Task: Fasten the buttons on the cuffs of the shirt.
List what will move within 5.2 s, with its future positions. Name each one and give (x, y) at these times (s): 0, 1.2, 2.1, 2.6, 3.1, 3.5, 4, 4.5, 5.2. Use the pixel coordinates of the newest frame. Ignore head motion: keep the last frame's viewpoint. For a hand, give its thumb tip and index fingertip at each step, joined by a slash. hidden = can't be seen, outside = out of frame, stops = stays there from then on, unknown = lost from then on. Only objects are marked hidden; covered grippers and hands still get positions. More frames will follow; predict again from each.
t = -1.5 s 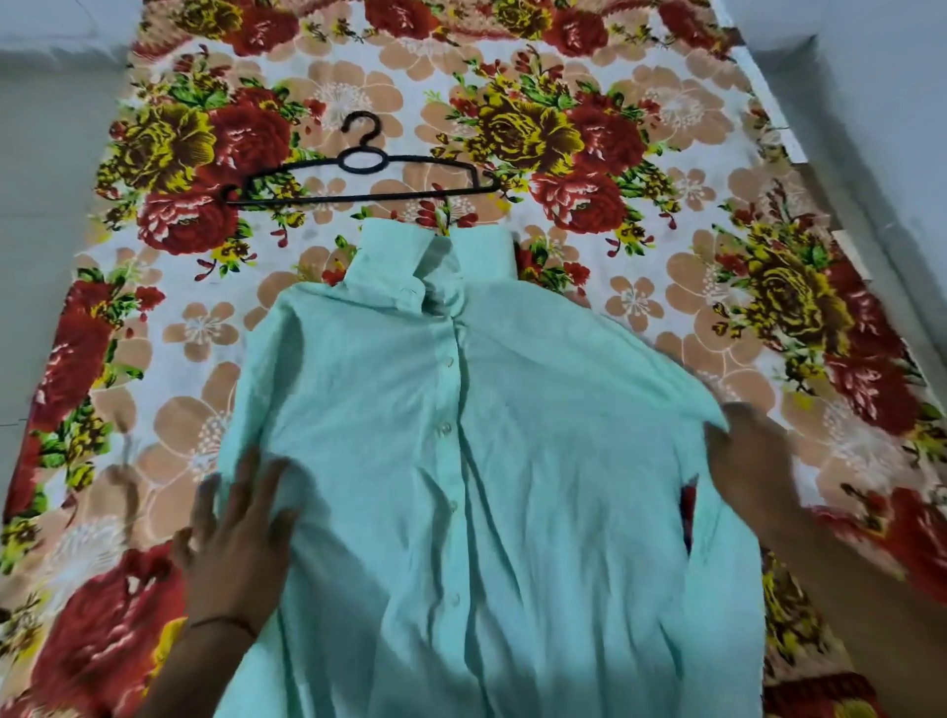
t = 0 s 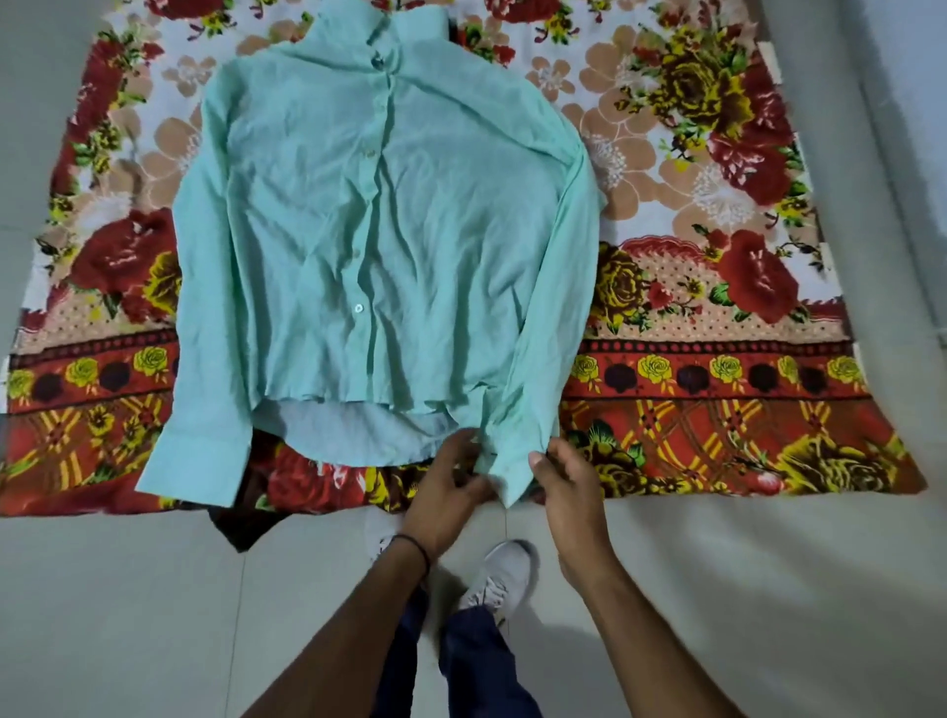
mint green button-up shirt: (377, 229) (391, 254) (388, 258) (387, 260) (386, 261) (385, 258) (384, 256) (360, 258) (288, 248)
left hand: (490, 478)/(481, 433) (528, 472)/(524, 466) (512, 461)/(515, 448) (494, 458)/(515, 455) (511, 459)/(510, 461) (506, 453)/(514, 459) (513, 452)/(516, 464) (414, 438)/(419, 445) (150, 468)/(150, 469)
right hand: (535, 455)/(522, 445) (530, 472)/(542, 459) (526, 460)/(532, 440) (526, 456)/(534, 436) (527, 454)/(539, 439) (531, 455)/(534, 438) (529, 472)/(532, 433) (473, 437)/(466, 421) (213, 459)/(222, 440)

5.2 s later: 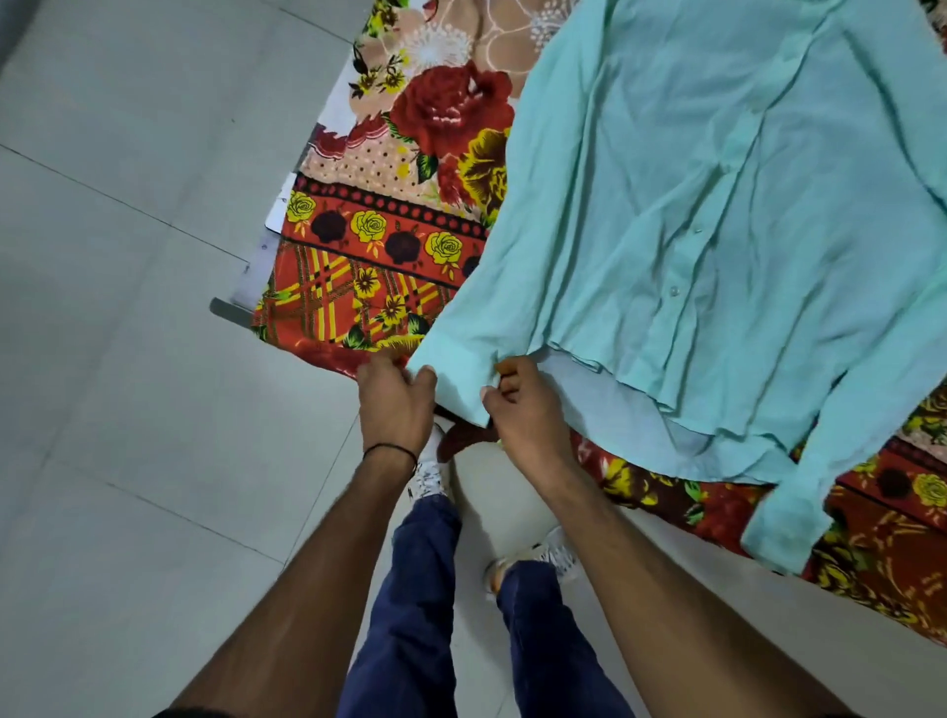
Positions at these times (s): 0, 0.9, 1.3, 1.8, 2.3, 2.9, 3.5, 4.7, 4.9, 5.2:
mint green button-up shirt: (718, 222) (695, 207) (692, 207) (693, 212) (691, 215) (693, 219) (695, 222) (700, 226) (704, 224) (736, 180)
left hand: (428, 367)/(414, 361) (434, 345)/(433, 318) (428, 341)/(445, 327) (451, 350)/(449, 327) (453, 346)/(454, 331) (443, 343)/(449, 324) (450, 350)/(447, 327) (441, 358)/(437, 342) (443, 352)/(441, 330) (430, 301)/(436, 290)
right hand: (489, 386)/(495, 368) (491, 341)/(483, 326) (460, 336)/(467, 342) (480, 337)/(479, 323) (472, 342)/(470, 321) (472, 338)/(474, 314) (470, 337)/(472, 317) (471, 356)/(460, 343) (479, 355)/(470, 341) (510, 342)/(503, 329)

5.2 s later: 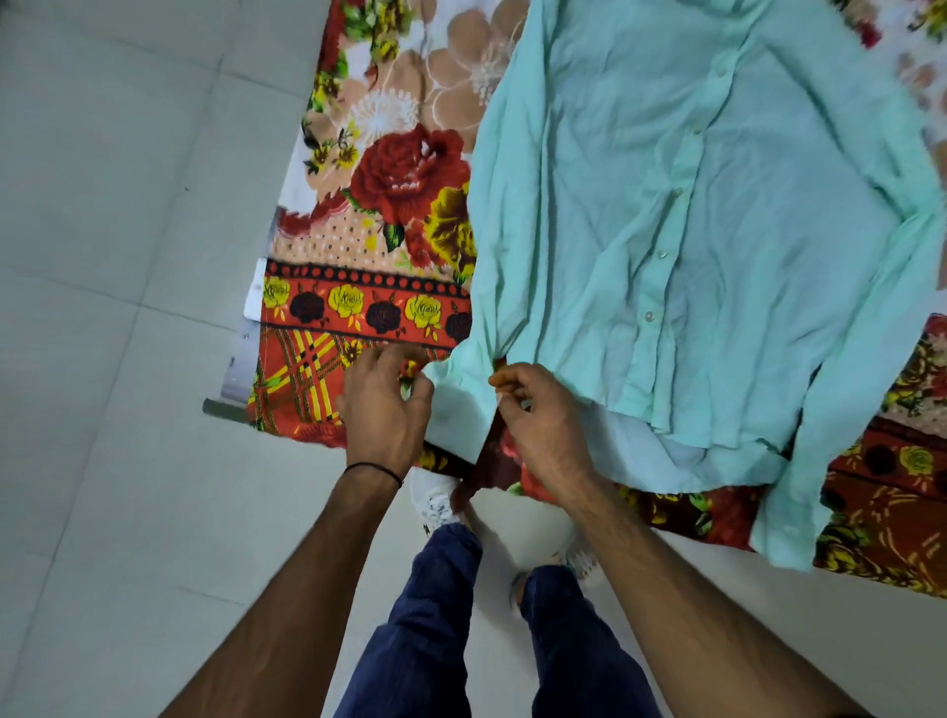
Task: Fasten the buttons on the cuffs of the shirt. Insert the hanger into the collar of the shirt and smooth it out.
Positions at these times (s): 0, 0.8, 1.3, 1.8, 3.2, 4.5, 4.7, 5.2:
mint green button-up shirt: (692, 215) (693, 204) (701, 132) (700, 119) (706, 133) (711, 114) (712, 102) (690, 130)
left hand: (421, 373)/(424, 359) (620, 44)/(625, 35) outside outside outside outside outside outside
right hand: (504, 395)/(495, 383) (795, 110)/(782, 101) (761, 12)/outside outside outside outside outside (734, 26)/(743, 29)

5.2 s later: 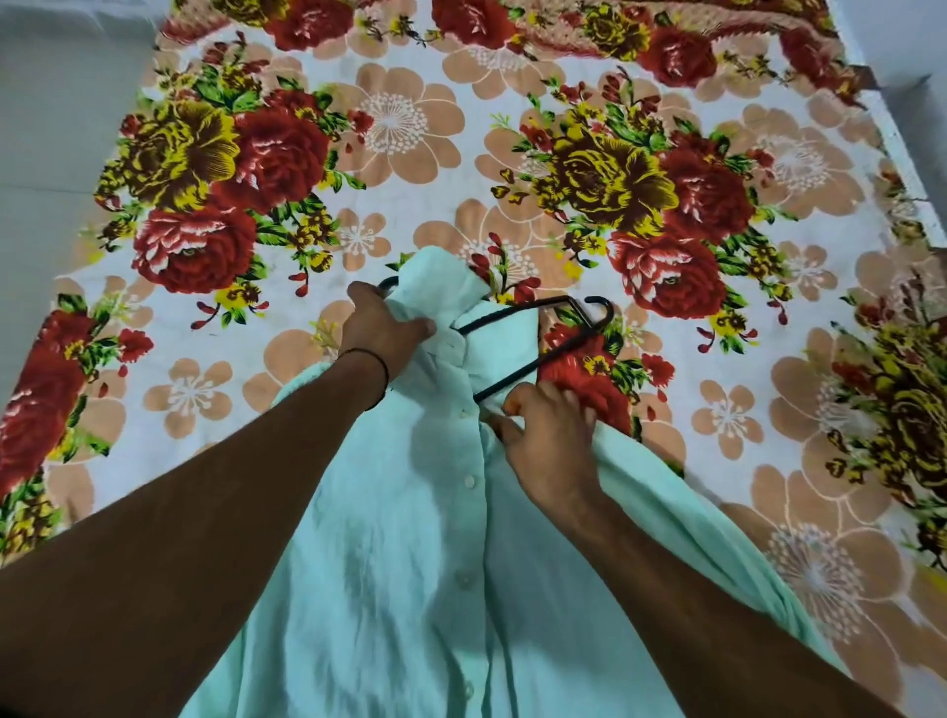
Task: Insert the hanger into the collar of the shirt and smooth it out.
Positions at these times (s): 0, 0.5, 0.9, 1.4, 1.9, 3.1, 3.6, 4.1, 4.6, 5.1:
mint green button-up shirt: (481, 540) (493, 546) (491, 547) (494, 550) (490, 555) (494, 569) (486, 573) (490, 576) (493, 580) (489, 586)
black plastic hanger: (496, 338) (545, 321) (489, 332) (527, 330) (481, 343) (496, 350) (496, 369) (498, 368) (492, 374) (457, 390)
left hand: (436, 320)/(383, 299) (530, 358)/(516, 367) (470, 398)/(454, 382) (516, 356)/(516, 354) (465, 384)/(457, 385) (485, 390)/(509, 399) (462, 420)/(475, 434) (480, 366)/(494, 359) (494, 382)/(509, 387) (353, 364)/(309, 368)
right hand: (494, 410)/(508, 405) (542, 390)/(542, 383) (554, 376)/(553, 375) (556, 365)/(552, 360) (544, 364)/(558, 387) (568, 324)/(582, 343) (542, 358)/(566, 365) (550, 353)/(560, 339) (554, 325)/(549, 321) (453, 407)/(463, 392)

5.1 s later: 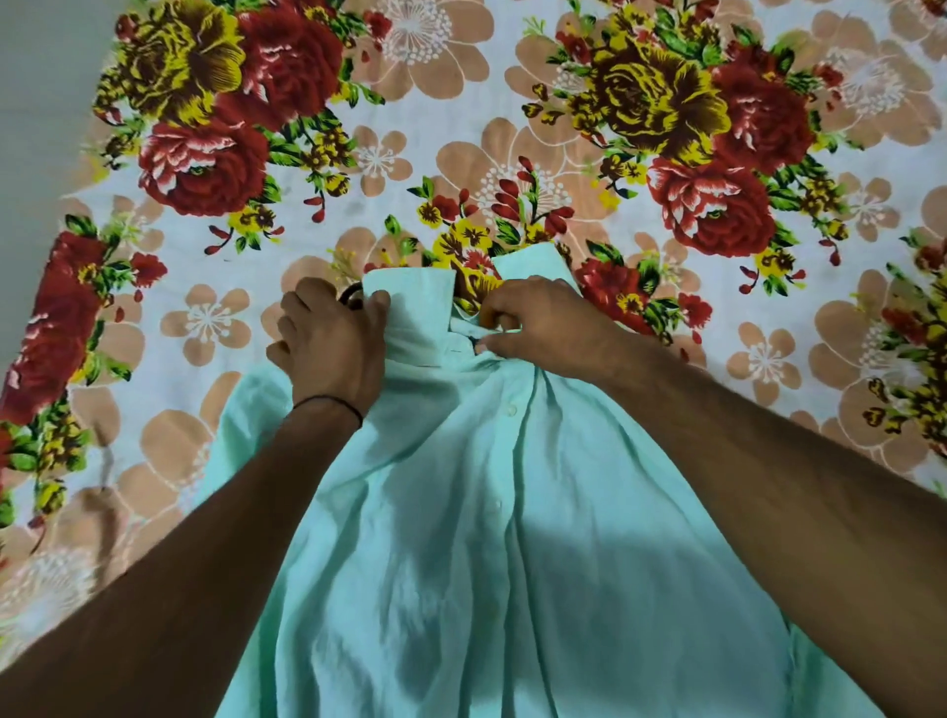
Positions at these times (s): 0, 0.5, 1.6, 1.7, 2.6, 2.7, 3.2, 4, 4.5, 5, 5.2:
mint green button-up shirt: (511, 518) (505, 507) (509, 515) (511, 514) (512, 503) (513, 499) (512, 501) (521, 507) stops
black plastic hanger: (485, 321) (502, 287) (490, 307) (494, 306) (532, 289) (535, 268) (532, 291) (545, 284) (543, 297) (546, 283) (550, 275)
left hand: (375, 294)/(328, 297) (301, 320)/(310, 319) (366, 307)/(372, 293) (348, 293)/(353, 281) (384, 295)/(368, 282) (374, 278)/(362, 256) (366, 310)/(366, 264) (412, 255)/(396, 238) (340, 324)/(343, 314) (332, 307)/(340, 288) (400, 267)/(376, 269)
right hand: (478, 342)/(488, 327) (548, 285)/(557, 268) (492, 330)/(527, 325) (501, 329)/(536, 323) (569, 272)/(592, 262) (583, 246)/(601, 241) (581, 230)/(578, 251) (713, 377)/(722, 359) (613, 323)/(634, 297) (619, 302)/(618, 297) (626, 301)/(617, 269)

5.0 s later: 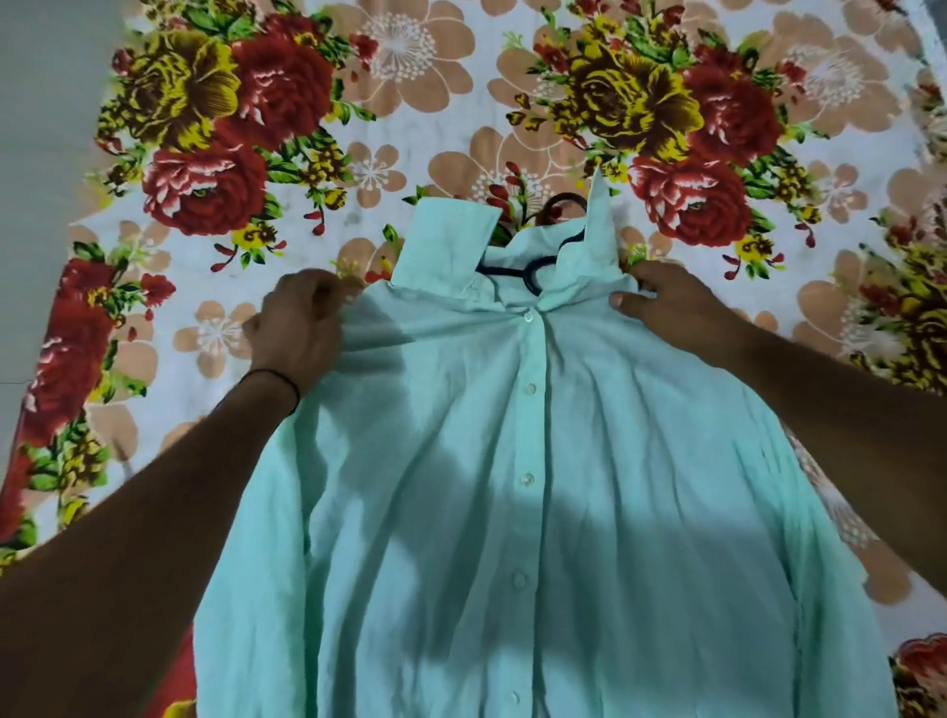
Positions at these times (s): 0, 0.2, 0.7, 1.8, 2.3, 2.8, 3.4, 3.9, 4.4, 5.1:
mint green button-up shirt: (533, 496) (533, 499) (571, 632) hidden hidden hidden hidden hidden hidden hidden
black plastic hanger: (542, 278) (545, 271) (644, 253) hidden hidden hidden hidden hidden hidden hidden
left hand: (339, 313)/(345, 295) (403, 270)/(378, 275) (401, 208)/(348, 208) unknown
right hand: (612, 293)/(610, 289) (618, 291)/(607, 262) (727, 286)/(715, 278) unknown

